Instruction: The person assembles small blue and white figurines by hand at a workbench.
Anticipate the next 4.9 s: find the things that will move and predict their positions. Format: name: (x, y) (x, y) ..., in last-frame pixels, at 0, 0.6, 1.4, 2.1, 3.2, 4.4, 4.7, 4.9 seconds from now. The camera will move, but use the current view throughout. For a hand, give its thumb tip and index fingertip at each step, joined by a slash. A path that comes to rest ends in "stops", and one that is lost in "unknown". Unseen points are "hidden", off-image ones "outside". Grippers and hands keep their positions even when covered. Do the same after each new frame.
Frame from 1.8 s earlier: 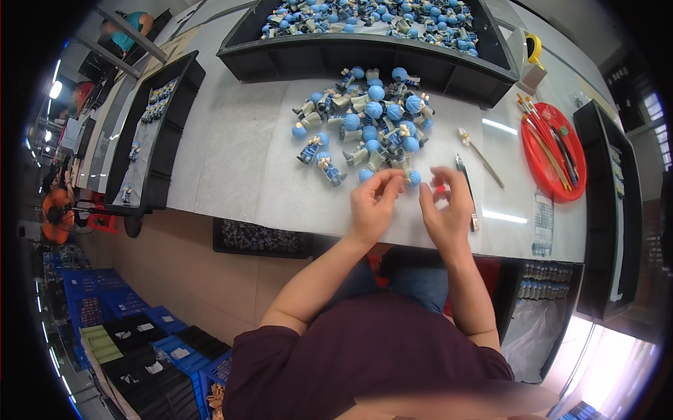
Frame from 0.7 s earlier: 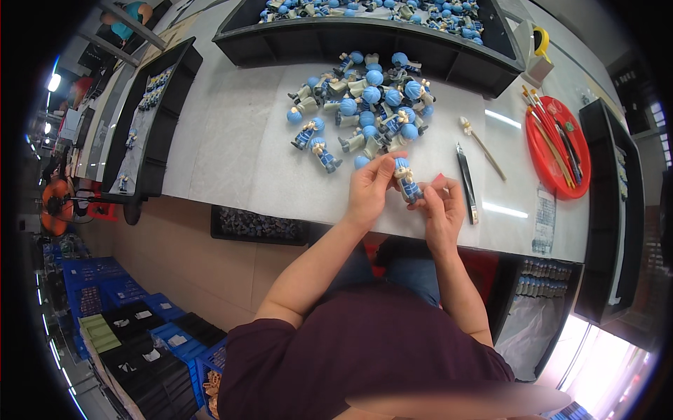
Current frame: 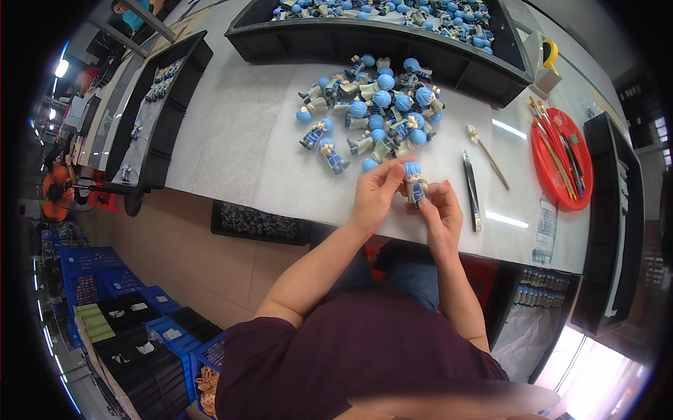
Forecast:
blue-haired figurine: (414, 183) (414, 182) (422, 192) (417, 182) (414, 181) (540, 299) (494, 266) (449, 242)
left hand: (398, 166)/(413, 160) (399, 165)/(413, 161) (422, 205)/(425, 175) (405, 184)/(408, 156) (406, 190)/(407, 154) (393, 187)/(401, 165) (444, 238)/(457, 219) (441, 236)/(448, 217)
right hand: (421, 201)/(424, 188) (415, 199)/(421, 186) (424, 198)/(436, 176) (415, 205)/(445, 177) (413, 204)/(447, 174) (534, 300)/(546, 305) (490, 276)/(509, 270) (451, 253)/(467, 242)

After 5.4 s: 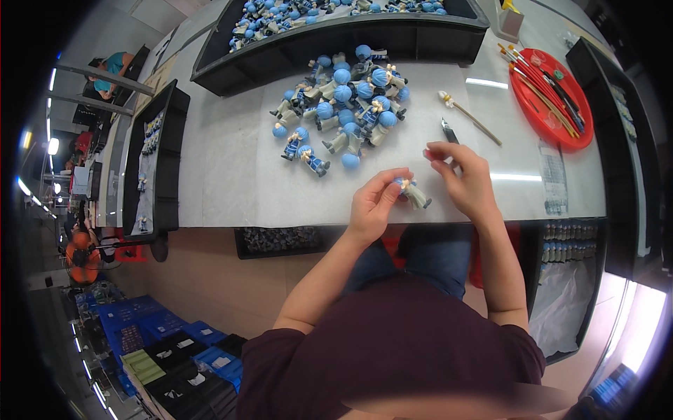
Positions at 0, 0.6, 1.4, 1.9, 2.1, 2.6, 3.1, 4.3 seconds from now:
blue-haired figurine: (411, 192) (413, 192) (414, 193) (411, 191) (400, 194) (551, 277) (541, 278) (537, 270)
small red sanding block: (430, 154) (442, 176) (432, 176) (426, 156) (426, 156) (426, 156) (426, 156) (443, 152)
blue-haired figurine: (352, 152) (352, 152) (352, 152) (352, 152) (352, 152) (352, 152) (352, 152) (418, 178)
left hand: (399, 186)/(406, 171) (405, 197)/(408, 170) (404, 197)/(411, 175) (402, 196)/(405, 173) (398, 200)/(396, 170) (396, 191)/(396, 169) (412, 200)/(419, 183) (415, 195)/(409, 173)
right hand: (435, 167)/(427, 152) (451, 174)/(442, 159) (428, 184)/(435, 164) (420, 178)/(428, 157) (431, 207)/(434, 192) (554, 281)/(561, 280) (545, 278)/(548, 279) (451, 151)/(443, 141)

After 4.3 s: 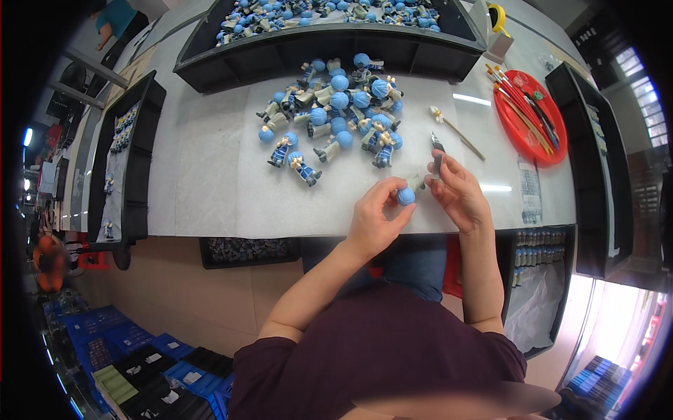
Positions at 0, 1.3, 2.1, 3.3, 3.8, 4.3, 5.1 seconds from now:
small red sanding block: (436, 165) (429, 181) (422, 183) (427, 182) (431, 177) (435, 172) (431, 171)
left hand: (406, 206)/(402, 184) (419, 214)/(412, 192) (419, 214)/(413, 191) (419, 212)/(414, 192) (421, 214)/(414, 192) (420, 213)/(413, 192) (412, 212)/(407, 192)
right hand: (444, 165)/(434, 154) (426, 187)/(444, 184) (427, 185)/(445, 184) (427, 186)/(446, 187) (433, 180)/(449, 182) (436, 175)/(454, 180) (431, 175)/(450, 178)

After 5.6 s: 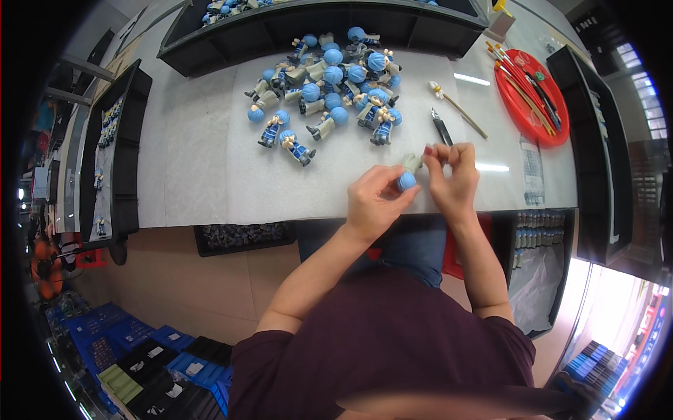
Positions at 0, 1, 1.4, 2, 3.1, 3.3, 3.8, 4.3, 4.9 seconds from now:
small red sanding block: (428, 151) (424, 138) stops
blue-haired figurine: (409, 173) (411, 171) (391, 156) (389, 161) (384, 160) (383, 161) (387, 158) (392, 160) (393, 160)
left hand: (414, 191)/(405, 172) (396, 167)/(397, 147) (374, 148)/(382, 134) (375, 148)/(381, 141) (364, 139)/(379, 135) (364, 138)/(379, 134) (366, 143)/(377, 136) (373, 151)/(377, 138) (371, 150)/(377, 137)
right hand: (430, 155)/(449, 158) (416, 180)/(417, 157) (404, 164)/(392, 153) (394, 182)/(392, 160) (394, 188)/(399, 161) (396, 185)/(399, 161) (396, 181)/(396, 159) (403, 176)/(400, 152) (400, 178)/(405, 147)

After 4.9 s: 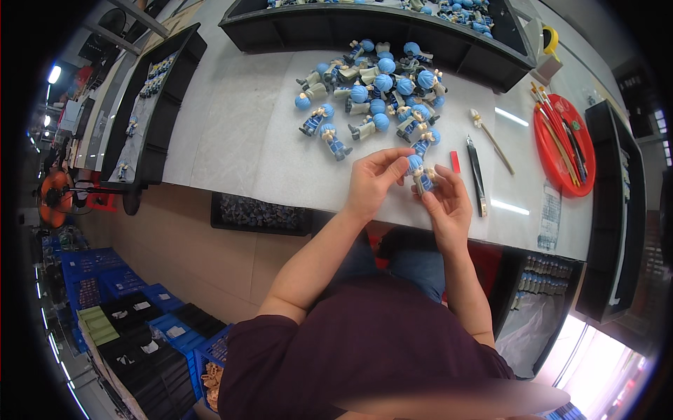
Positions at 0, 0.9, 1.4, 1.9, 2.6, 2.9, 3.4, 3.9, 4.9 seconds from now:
blue-haired figurine: (422, 175) (420, 174) (421, 174) (436, 183) (481, 212) (523, 238) (519, 305) (513, 302) (522, 301)
blue-haired figurine: (426, 143) (426, 143) (426, 143) (426, 143) (426, 143) (426, 143) (426, 143) (426, 143) (435, 169)
left hand: (403, 162)/(412, 151) (399, 157)/(413, 152) (404, 167)/(411, 145) (418, 176)/(429, 152) (476, 228)/(491, 179) (454, 211)/(467, 177) (444, 199)/(455, 182) (458, 214)/(471, 206) (416, 180)/(416, 161)
right hand: (425, 194)/(436, 167) (421, 198)/(437, 167) (441, 195)/(452, 169) (445, 202)/(456, 181) (475, 220)/(481, 200) (521, 248)/(531, 240) (517, 308)/(521, 310) (517, 300)/(518, 303) (437, 181)/(437, 160)

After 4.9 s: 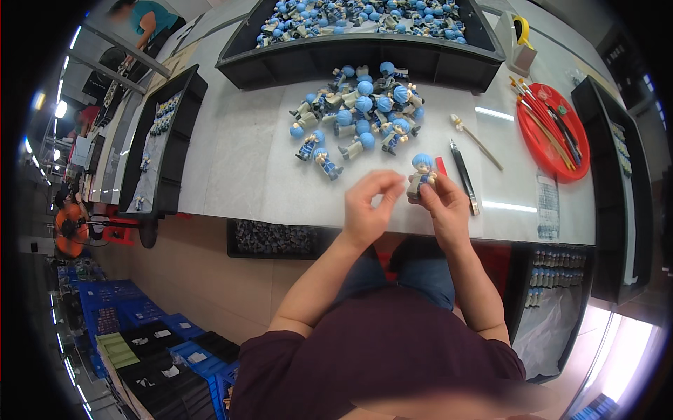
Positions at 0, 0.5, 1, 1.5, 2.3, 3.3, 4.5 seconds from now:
blue-haired figurine: (422, 176) (397, 176) (401, 179) (405, 181) stops
left hand: (402, 188)/(400, 171) (383, 163)/(394, 153) (392, 170)/(396, 156) (394, 169)/(398, 162) (394, 170)/(399, 163) (393, 179)/(393, 155) (397, 183)/(393, 151)
right hand: (423, 187)/(422, 168) (414, 188)/(408, 178) (406, 198)/(408, 180) (404, 200)/(408, 182) (406, 201)/(409, 183) (403, 202)/(426, 170) (408, 198)/(422, 169)

